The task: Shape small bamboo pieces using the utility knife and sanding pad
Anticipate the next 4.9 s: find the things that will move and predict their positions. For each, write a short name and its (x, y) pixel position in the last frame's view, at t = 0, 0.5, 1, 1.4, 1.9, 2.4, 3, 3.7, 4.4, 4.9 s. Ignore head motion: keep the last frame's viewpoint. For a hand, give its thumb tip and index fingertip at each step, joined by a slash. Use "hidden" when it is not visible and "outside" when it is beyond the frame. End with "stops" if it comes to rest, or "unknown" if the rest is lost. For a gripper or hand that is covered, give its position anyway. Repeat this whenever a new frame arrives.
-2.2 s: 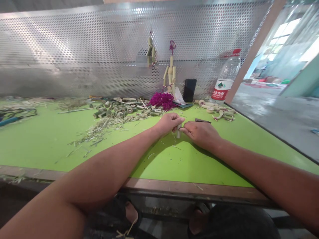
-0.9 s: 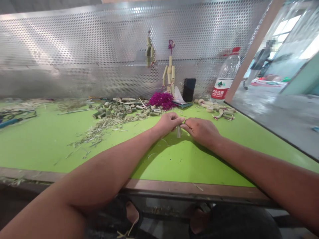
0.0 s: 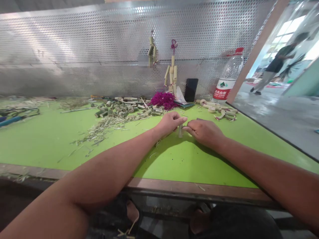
right hand: (183, 129)/(190, 132) (182, 131)/(189, 134) (183, 128)/(190, 133) (182, 134)/(189, 136) (184, 125)/(189, 129) (183, 129)/(189, 133) (184, 125)/(190, 130) (182, 129)/(189, 132) (180, 136)/(186, 137) (181, 130)/(188, 134)

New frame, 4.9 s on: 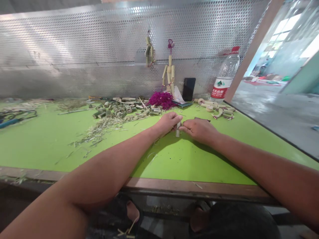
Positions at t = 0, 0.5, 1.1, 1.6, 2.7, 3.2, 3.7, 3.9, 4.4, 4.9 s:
small pale bamboo piece: (178, 130) (178, 129) (178, 129) (177, 127) (177, 127) (178, 129) (177, 127) (178, 126) (179, 128) (174, 121)
left hand: (182, 117)/(178, 122) (181, 117)/(178, 121) (181, 116)/(180, 122) (180, 116)/(180, 122) (178, 116)/(180, 121) (181, 116)/(180, 123) (179, 115)/(181, 121) (179, 115)/(181, 121) (181, 119)/(182, 122) (175, 111)/(178, 114)
right hand: (179, 129)/(186, 133) (179, 128)/(186, 131) (181, 123)/(188, 127) (178, 132)/(184, 134) (178, 135)/(182, 136) (181, 123)/(186, 126) (177, 135)/(182, 136) (179, 132)/(183, 133) (181, 125)/(186, 128) (180, 130)/(186, 133)

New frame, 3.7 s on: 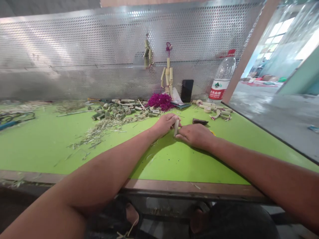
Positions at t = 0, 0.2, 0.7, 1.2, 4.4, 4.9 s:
small pale bamboo piece: (176, 128) (177, 127) (178, 130) (172, 123) (163, 115) (169, 119)
yellow and black utility knife: (211, 132) (212, 132) (213, 132) (214, 132) hidden (215, 123)
left hand: (178, 117)/(180, 122) (178, 117)/(180, 122) (180, 120)/(181, 123) (174, 112)/(177, 116) (169, 117)/(167, 117) (172, 118)/(173, 120)
right hand: (176, 136)/(181, 138) (177, 133)/(182, 135) (180, 126)/(185, 129) (179, 132)/(185, 134) (168, 108)/(164, 113) (196, 126)/(196, 119)

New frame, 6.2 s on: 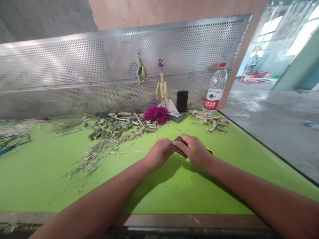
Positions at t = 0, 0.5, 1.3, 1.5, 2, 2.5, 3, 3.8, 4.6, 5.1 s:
dark brown sanding pad: (180, 147) (181, 146) (183, 143) (182, 147) (184, 142) (184, 141) (184, 143) (181, 149) (191, 137) (182, 146)
left hand: (176, 148)/(174, 152) (176, 146)/(175, 149) (177, 147)/(175, 150) (178, 146)/(174, 152) (177, 151)/(175, 153) (179, 148)/(176, 154) (177, 147)/(176, 148) (176, 148)/(173, 149) (175, 146)/(173, 145) (177, 151)/(180, 144)
right hand: (175, 141)/(181, 147) (175, 142)/(185, 147) (179, 137)/(185, 143) (174, 143)/(182, 148) (178, 138)/(187, 144) (180, 137)/(188, 143) (179, 137)/(186, 144) (174, 145)/(184, 150) (186, 131)/(193, 137) (177, 142)/(186, 147)

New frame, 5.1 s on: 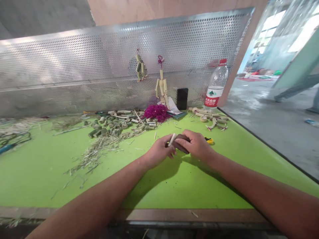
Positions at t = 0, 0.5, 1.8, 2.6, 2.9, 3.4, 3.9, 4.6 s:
small pale bamboo piece: (171, 140) (173, 142) (174, 144) (176, 148) (175, 147) (174, 142) (176, 149) (174, 146)
dark brown sanding pad: (182, 143) (182, 143) (182, 147) (185, 140) (185, 140) (180, 150) (185, 141) (182, 148)
left hand: (177, 148)/(180, 141) (181, 152)/(184, 141) (181, 161)/(180, 136) stops

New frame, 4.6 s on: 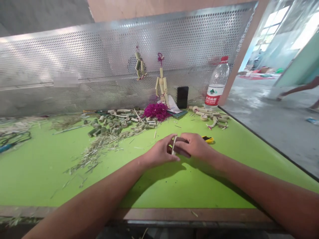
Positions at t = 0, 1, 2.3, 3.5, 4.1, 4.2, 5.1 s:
small pale bamboo piece: (174, 145) (174, 145) (174, 142) (176, 143) (172, 142) (170, 142) (171, 138)
dark brown sanding pad: (182, 147) (181, 150) (180, 150) (192, 131) (190, 135) (189, 136) (186, 135)
left hand: (181, 160)/(179, 137) (182, 161)/(180, 137) (182, 162)/(180, 137) (181, 161)/(180, 131) (175, 141)/(178, 133) (173, 137)/(175, 132) (179, 140)/(177, 136)
right hand: (176, 141)/(181, 145) (176, 142)/(181, 147) (176, 144)/(179, 148) (189, 126)/(191, 125) (186, 131)/(186, 132) (185, 133)/(186, 134) (182, 134)/(181, 134)

